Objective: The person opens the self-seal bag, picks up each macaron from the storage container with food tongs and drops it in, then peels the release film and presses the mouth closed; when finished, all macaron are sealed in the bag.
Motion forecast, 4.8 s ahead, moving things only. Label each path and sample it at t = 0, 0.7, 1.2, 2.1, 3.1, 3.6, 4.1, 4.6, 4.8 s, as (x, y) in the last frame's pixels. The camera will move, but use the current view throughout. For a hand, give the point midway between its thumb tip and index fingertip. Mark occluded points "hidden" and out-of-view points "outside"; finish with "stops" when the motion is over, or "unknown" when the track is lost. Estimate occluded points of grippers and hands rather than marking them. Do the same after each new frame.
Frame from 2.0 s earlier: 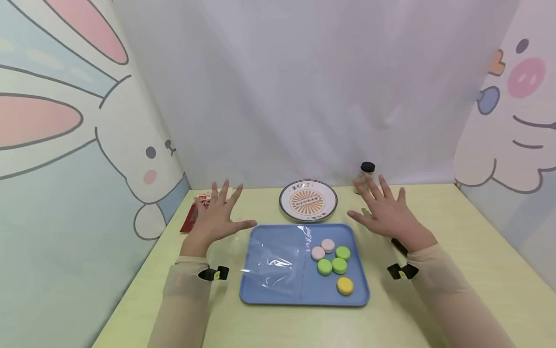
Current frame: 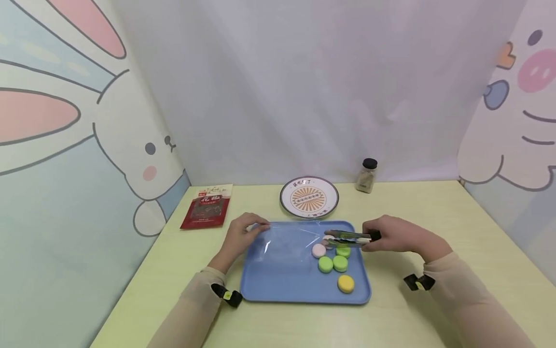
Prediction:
metal food tongs with black handle: (356, 237) (353, 231) (311, 231) (284, 239) (369, 231) (374, 246) (367, 247) stops
pale pink macaron: (329, 239) (325, 229) (285, 231) hidden (263, 248) stops
left hand: (268, 228) (267, 226) (258, 218) (276, 231) stops
right hand: (370, 250) (367, 243) (325, 243) (294, 250) (378, 240) (386, 256) stops

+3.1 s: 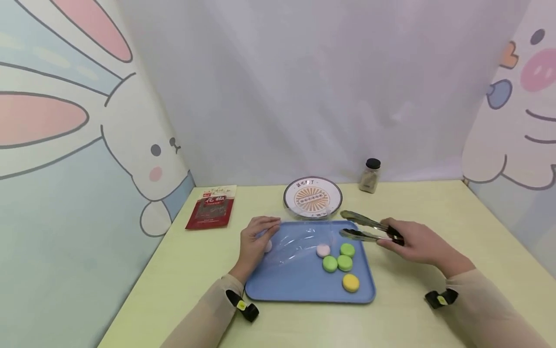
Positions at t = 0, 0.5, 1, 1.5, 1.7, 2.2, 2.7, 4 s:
metal food tongs with black handle: (374, 230) (378, 245) (372, 246) (370, 249) (371, 246) (373, 242) (373, 242) (303, 241)
green macaron: (347, 249) (347, 249) (347, 249) (348, 248) (349, 243) (351, 236) (351, 237) (283, 241)
right hand: (382, 239) (390, 256) (384, 259) (384, 261) (386, 258) (388, 255) (387, 255) (314, 252)

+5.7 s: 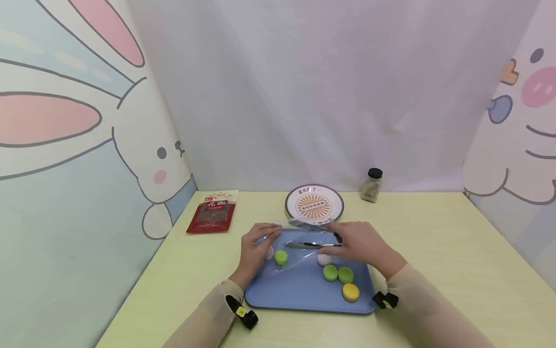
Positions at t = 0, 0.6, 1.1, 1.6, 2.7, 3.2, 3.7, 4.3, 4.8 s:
metal food tongs with black handle: (316, 236) (363, 250) (365, 245) (355, 256) (365, 239) (361, 246) (359, 249) (344, 243) (353, 250)
pale pink macaron: (324, 259) (324, 259) (324, 259) (321, 257) (338, 228) (331, 235) (329, 240) (327, 251) (326, 247)
left hand: (279, 234) (273, 229) (267, 226) (265, 225) (282, 235) (281, 236) unknown
right hand: (330, 250) (376, 267) (378, 261) (367, 271) (375, 254) (369, 260) (367, 263) (362, 258) (369, 261)

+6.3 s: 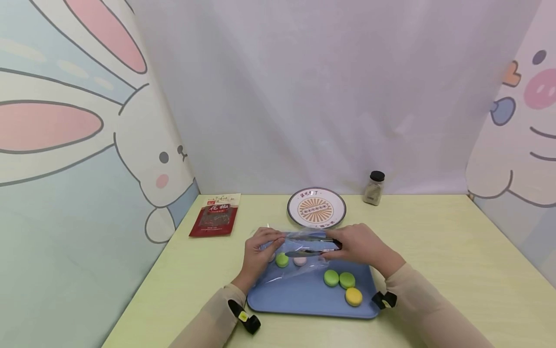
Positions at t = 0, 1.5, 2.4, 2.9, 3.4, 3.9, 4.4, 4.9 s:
metal food tongs with black handle: (314, 246) (382, 272) (365, 285) (362, 281) (357, 276) (355, 274) (355, 269) (364, 258)
green macaron: (332, 277) (332, 277) (332, 277) (332, 277) (332, 277) (328, 275) (325, 270) (334, 256)
green macaron: (347, 280) (347, 280) (347, 280) (347, 280) (348, 277) (344, 276) (341, 270) (348, 259)
right hand: (331, 257) (392, 286) (383, 299) (377, 292) (375, 285) (374, 284) (374, 280) (384, 272)

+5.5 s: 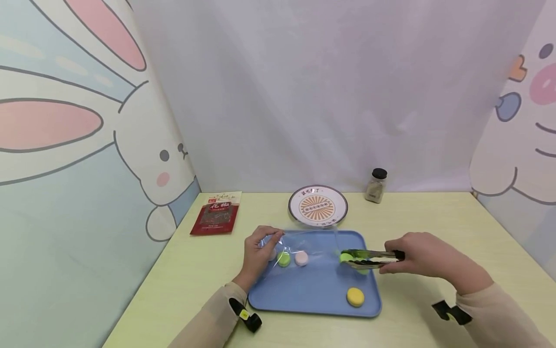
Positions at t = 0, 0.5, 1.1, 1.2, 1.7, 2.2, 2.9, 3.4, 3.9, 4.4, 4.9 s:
metal food tongs with black handle: (374, 258) (368, 267) (366, 249) (358, 248) (315, 242) (317, 243) (393, 254) stops
green macaron: (347, 258) (345, 267) (339, 247) (332, 247) (293, 241) (286, 243) stops
right hand: (394, 271) (387, 277) (383, 263) (375, 262) (329, 255) (331, 257) (407, 272) stops

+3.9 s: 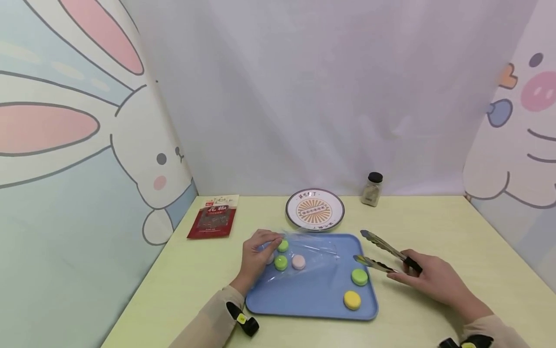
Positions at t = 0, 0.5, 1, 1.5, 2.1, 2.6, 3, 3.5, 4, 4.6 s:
metal food tongs with black handle: (388, 257) (388, 259) (387, 261) (387, 260) (386, 270) (389, 275) (387, 274) (384, 276) (380, 267) (363, 265)
green macaron: (360, 276) (360, 276) (360, 276) (360, 276) (360, 276) (360, 276) (359, 270) (354, 274) (352, 257) (337, 256)
right hand: (401, 276) (401, 277) (401, 279) (400, 279) (398, 285) (400, 286) (405, 290) (398, 293) (396, 286) (378, 283)

